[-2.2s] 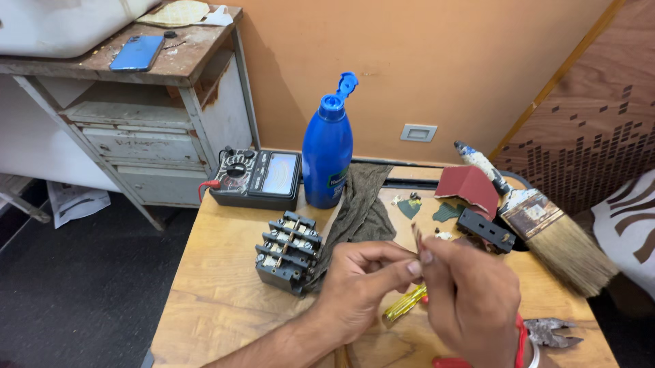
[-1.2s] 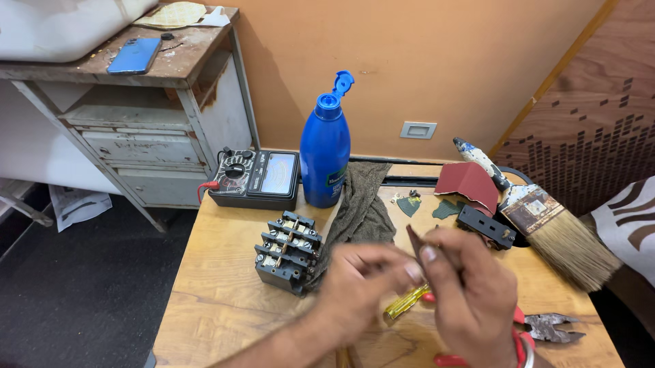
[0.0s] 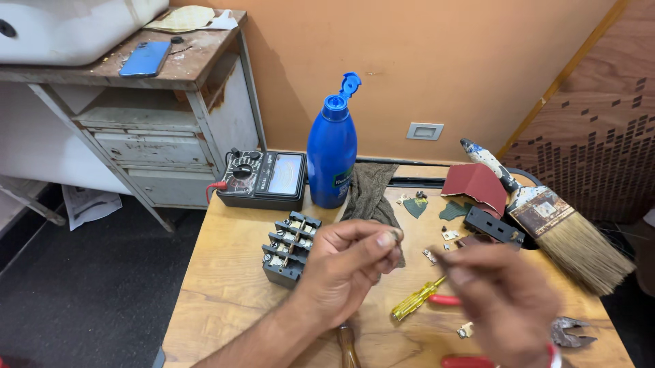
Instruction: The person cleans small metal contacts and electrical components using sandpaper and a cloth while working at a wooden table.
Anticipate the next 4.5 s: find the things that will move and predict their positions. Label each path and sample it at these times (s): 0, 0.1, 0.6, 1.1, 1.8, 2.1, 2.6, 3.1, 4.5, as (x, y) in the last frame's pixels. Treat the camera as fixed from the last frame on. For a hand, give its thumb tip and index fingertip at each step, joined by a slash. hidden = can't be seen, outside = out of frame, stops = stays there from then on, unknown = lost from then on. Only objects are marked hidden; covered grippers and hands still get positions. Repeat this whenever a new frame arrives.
small red sandpaper piece: (443, 263) (479, 243) (404, 290) stops
small metal contact: (396, 235) (389, 240) (388, 251) (378, 229) hidden hidden hidden hidden hidden
dirty grey-brown cloth: (368, 196) (368, 196) (368, 196) (373, 194) (381, 205) (384, 208) (383, 208) (378, 206) (382, 214)
left hand: (382, 240)/(393, 237) (374, 246)/(386, 242) (373, 256)/(386, 248) (365, 232)/(379, 227) (374, 236)/(376, 235) (379, 234)/(379, 234) (376, 246)/(381, 231) (390, 252)/(376, 255) (378, 235)/(370, 233)
right hand: (459, 268)/(457, 252) (504, 254)/(499, 238) (403, 304)/(395, 288) (388, 250)/(388, 242) (392, 242)/(385, 220) (400, 233)/(399, 224) (402, 233)/(395, 224) (398, 237)/(390, 235) (402, 229)/(392, 225)

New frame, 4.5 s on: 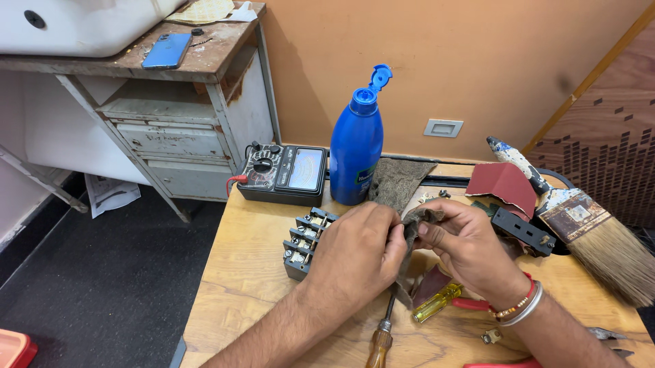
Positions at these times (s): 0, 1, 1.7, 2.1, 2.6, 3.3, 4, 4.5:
small metal contact: hidden hidden (323, 160) hidden hidden (430, 234) stops
dirty grey-brown cloth: (403, 210) (407, 224) (372, 200) (380, 198) stops
yellow tester screwdriver: (437, 303) (437, 303) (437, 303) (437, 303) (437, 303) (437, 303) (437, 303) (470, 296)
red-handled pliers: (594, 339) (594, 339) (594, 339) (594, 339) (594, 339) (594, 339) (594, 339) (518, 346)
left hand: (400, 231)/(391, 228) (398, 228)/(402, 220) (326, 164)/(322, 160) (425, 276)/(411, 265) (434, 268)/(431, 245) (439, 284)/(423, 273) (391, 296)/(395, 280) (366, 308)/(375, 283)
right hand: (423, 226)/(413, 220) (428, 220)/(414, 213) (363, 266)/(360, 259) (465, 225)/(462, 206) (479, 293)/(456, 269) (464, 258)/(450, 241) (457, 272)/(458, 265) (475, 329)/(465, 309)

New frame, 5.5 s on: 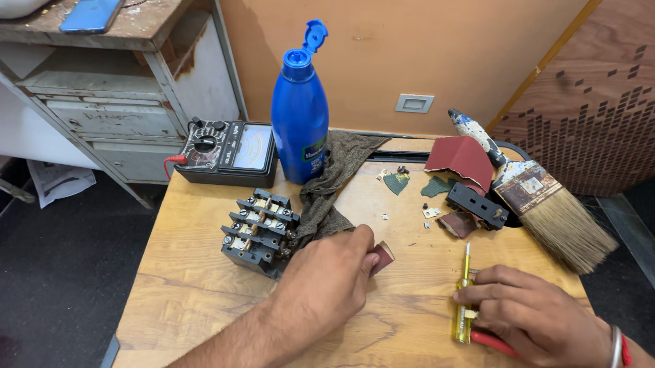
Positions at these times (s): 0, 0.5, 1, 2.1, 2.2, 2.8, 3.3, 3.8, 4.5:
small red sandpaper piece: (381, 257) (391, 251) (370, 274) (378, 256) (380, 259) (382, 256) (383, 261) (375, 260) (373, 261)
metal contact strip: (470, 314) (445, 222) (403, 258) hidden hidden hidden (387, 253) hidden hidden
yellow tester screwdriver: (464, 305) (450, 324) stops
left hand: (373, 258)/(359, 254) (384, 267)/(372, 273) (352, 312)/(357, 288) (363, 254)/(368, 229) (366, 255)/(371, 233) (371, 268)/(362, 247) (370, 268)/(376, 250) (354, 265)/(369, 250) (356, 269)/(366, 255)
right hand: (490, 325)/(483, 316) (464, 230)/(468, 221) (417, 272)/(420, 264) (410, 276)/(416, 264) (414, 273)/(411, 260) (405, 275)/(402, 263) (401, 249)/(395, 244) (397, 289)/(393, 280) (390, 282)/(386, 276)

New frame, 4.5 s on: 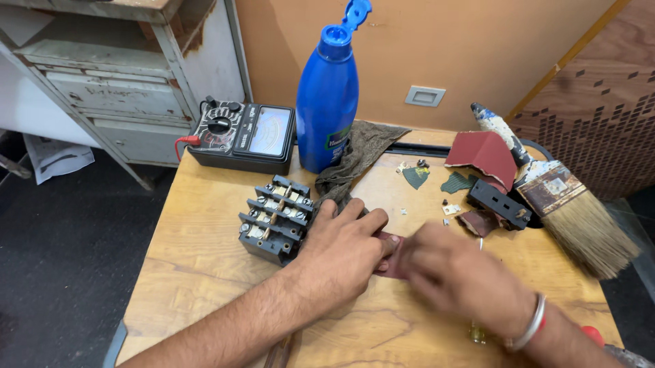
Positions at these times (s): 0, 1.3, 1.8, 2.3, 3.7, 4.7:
metal contact strip: hidden hidden hidden hidden (411, 250) (406, 266)
right hand: (410, 279)/(407, 272) (418, 264)/(419, 261) (410, 282)/(406, 276) (408, 286)/(406, 281) (421, 242)/(428, 239) (452, 293)/(415, 265)

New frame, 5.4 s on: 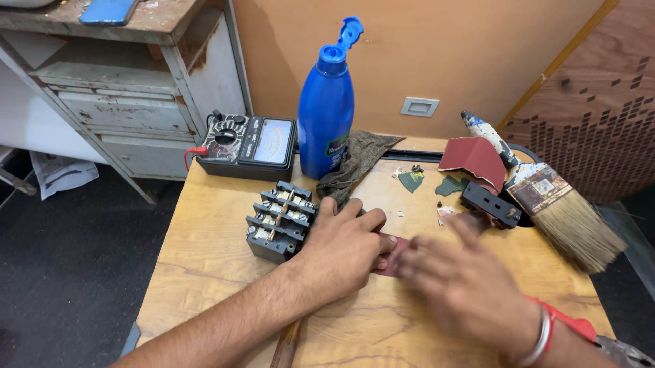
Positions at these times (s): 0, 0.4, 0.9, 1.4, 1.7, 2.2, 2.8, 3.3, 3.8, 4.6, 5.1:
right hand: (429, 288)/(400, 267) (437, 276)/(411, 241) (432, 278)/(402, 260) (397, 281)/(394, 261) (405, 265)/(402, 256) (403, 275)/(403, 266) (412, 259)/(412, 256) (413, 249)/(416, 249) (417, 252)/(419, 252) (413, 247)/(418, 249) (416, 249)/(417, 248)

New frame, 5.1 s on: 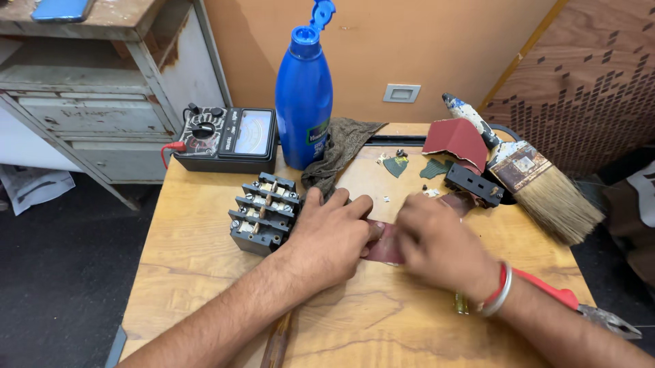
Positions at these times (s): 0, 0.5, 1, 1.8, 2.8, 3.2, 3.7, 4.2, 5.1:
small red sandpaper piece: (383, 244) (382, 247) (376, 245) (381, 244) (368, 246) (382, 250) (375, 245) (368, 244) (369, 243)
left hand: (359, 252)/(365, 243) (353, 255)/(370, 246) (358, 256)/(378, 236) (362, 261)/(373, 238) (356, 256)/(373, 236) (357, 263)/(370, 243) (358, 258)/(371, 243) (357, 256)/(368, 241) (358, 255)/(363, 245)
right hand: (402, 234)/(403, 233) (402, 242)/(406, 242) (392, 259)/(395, 255) (400, 266)/(399, 259) (382, 272)/(376, 264) (396, 235)/(399, 231) (394, 259)/(385, 256) (384, 274)/(381, 267) (387, 271)/(387, 268)

